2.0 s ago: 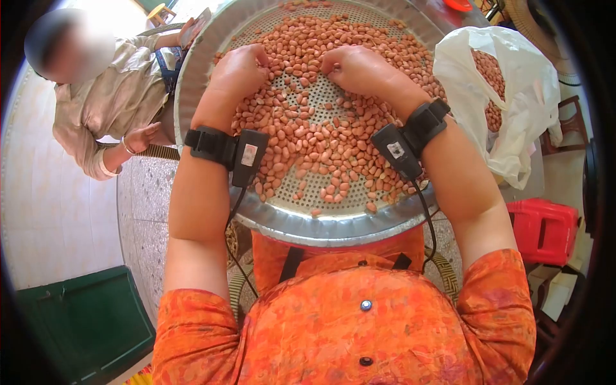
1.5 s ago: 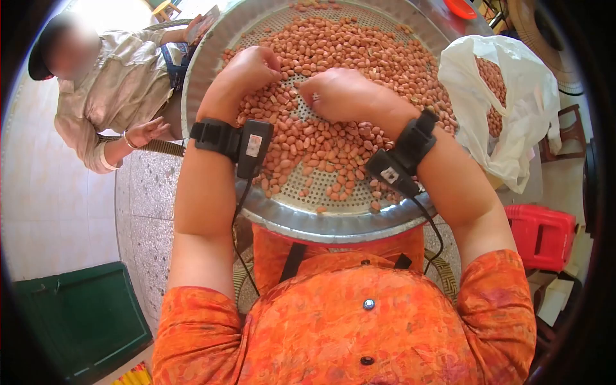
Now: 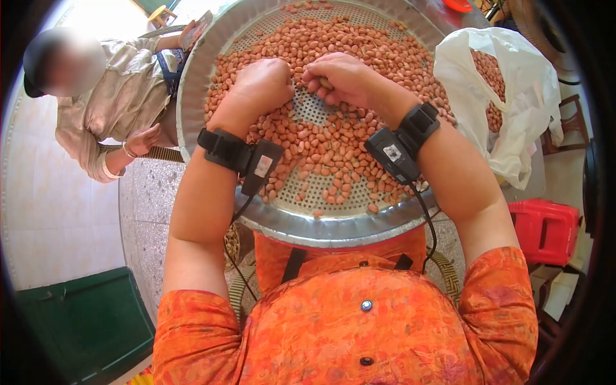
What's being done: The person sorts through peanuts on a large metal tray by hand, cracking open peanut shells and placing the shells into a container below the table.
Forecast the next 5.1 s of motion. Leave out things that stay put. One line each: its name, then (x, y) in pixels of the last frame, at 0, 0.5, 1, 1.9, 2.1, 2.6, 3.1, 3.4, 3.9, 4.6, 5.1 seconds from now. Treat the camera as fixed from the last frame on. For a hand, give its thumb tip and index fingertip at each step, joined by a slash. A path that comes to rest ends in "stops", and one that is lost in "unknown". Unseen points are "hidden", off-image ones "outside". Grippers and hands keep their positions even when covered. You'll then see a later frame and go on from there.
handful of discolored peanuts: (325, 84) (330, 72) (332, 72) (329, 80) (331, 73) (330, 78) (350, 52) (358, 44) (349, 53) (349, 55) (328, 75)
left hand: (285, 88)/(279, 82) (288, 114)/(281, 103) (286, 89)/(282, 85) (307, 61)/(303, 62) (300, 90)/(295, 85) (306, 49)/(304, 49) (302, 75)/(298, 67) (314, 77)/(314, 72) (306, 81)/(305, 79) (288, 98)/(280, 92) (307, 62)/(301, 63)
right hand: (309, 67)/(307, 78) (315, 47)/(312, 66) (315, 52)/(314, 67) (313, 50)/(310, 69) (314, 49)/(313, 67) (314, 48)/(312, 68) (334, 26)/(331, 43) (345, 20)/(342, 35) (332, 34)/(330, 43) (330, 37)/(330, 44) (314, 54)/(311, 65)

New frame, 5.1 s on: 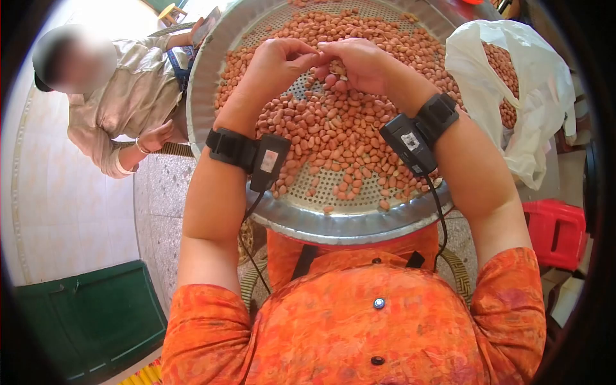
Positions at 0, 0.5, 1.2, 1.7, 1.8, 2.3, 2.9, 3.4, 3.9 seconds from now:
handful of discolored peanuts: (337, 69) (352, 50) (358, 42) (362, 31) (362, 30) (368, 29) (364, 35) hidden hidden
left hand: (315, 56)/(310, 58) (320, 88)/(313, 84) (320, 76)/(320, 68) (361, 156)/(371, 152) (344, 157)/(345, 155) (345, 79)/(345, 74) (329, 48)/(324, 46) (353, 125)/(351, 121) (343, 119)/(341, 117)
right hand: (321, 48)/(319, 59) (334, 30)/(331, 39) (340, 21)/(340, 36) (346, 10)/(345, 26) (346, 9)/(343, 25) (354, 7)/(352, 25) (349, 15)/(350, 33) (354, 12)/(359, 34) (345, 18)/(355, 42)

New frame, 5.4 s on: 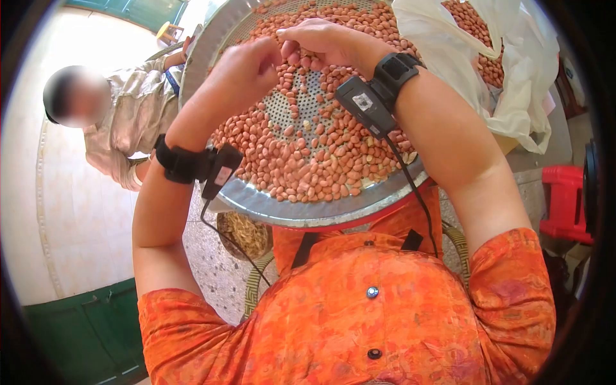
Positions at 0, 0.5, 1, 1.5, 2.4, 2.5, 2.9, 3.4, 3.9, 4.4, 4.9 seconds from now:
handful of discolored peanuts: hidden hidden hidden hidden hidden hidden (297, 48) (303, 42) (303, 45) (284, 77) (301, 31)
pile of shelled peanuts: (318, 96) (318, 96) (318, 96) (318, 96) (318, 96) (318, 96) (313, 103) (306, 109) (304, 110) (304, 110) (306, 102)
left hand: (274, 67)/(274, 63) (285, 134)/(280, 131) (283, 136)/(281, 134) (302, 125)/(300, 118) (263, 118)/(262, 115) (265, 127)/(263, 123) (219, 123)/(219, 102) (263, 126)/(270, 115) (260, 138)/(259, 134) (255, 65)/(253, 61) (253, 82)/(256, 61)
right hand: (278, 35)/(288, 52) (284, 10)/(290, 23) (284, 12)/(290, 26) (284, 15)/(290, 28) (266, 36)/(281, 49) (269, 29)/(283, 44) (268, 33)/(280, 47) (278, 26)/(284, 41) (276, 28)/(285, 41) (259, 52)/(267, 73) (276, 9)/(283, 25)

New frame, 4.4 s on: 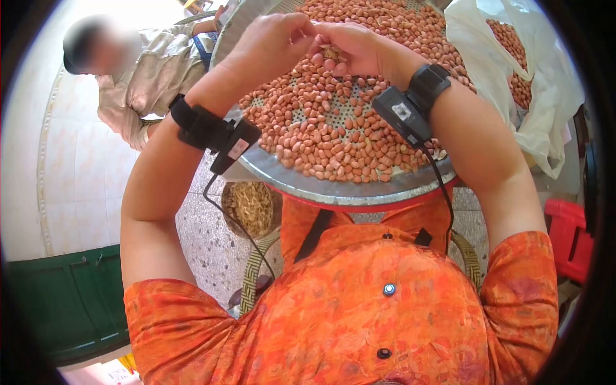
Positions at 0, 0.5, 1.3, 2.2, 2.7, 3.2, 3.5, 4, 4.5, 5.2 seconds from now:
handful of discolored peanuts: (331, 54) (357, 13) (347, 33) (342, 39) (326, 55) hidden hidden hidden hidden hidden
left hand: (308, 35)/(305, 31) (293, 54)/(299, 35) (268, 62)/(268, 63) (304, 21)/(297, 21) (315, 36)/(311, 39) (276, 78)/(283, 64) (269, 144)/(281, 148) (259, 85)/(264, 76) (267, 102)/(266, 103) (304, 124)/(303, 119)
right hand: (311, 24)/(315, 46) outside/(341, 4) (326, 14)/(329, 27) (325, 16)/(325, 32) (305, 30)/(304, 47) (286, 78)/(305, 91) (312, 165)/(312, 171) (346, 20)/(351, 29) (338, 20)/(346, 33) (331, 13)/(341, 27)

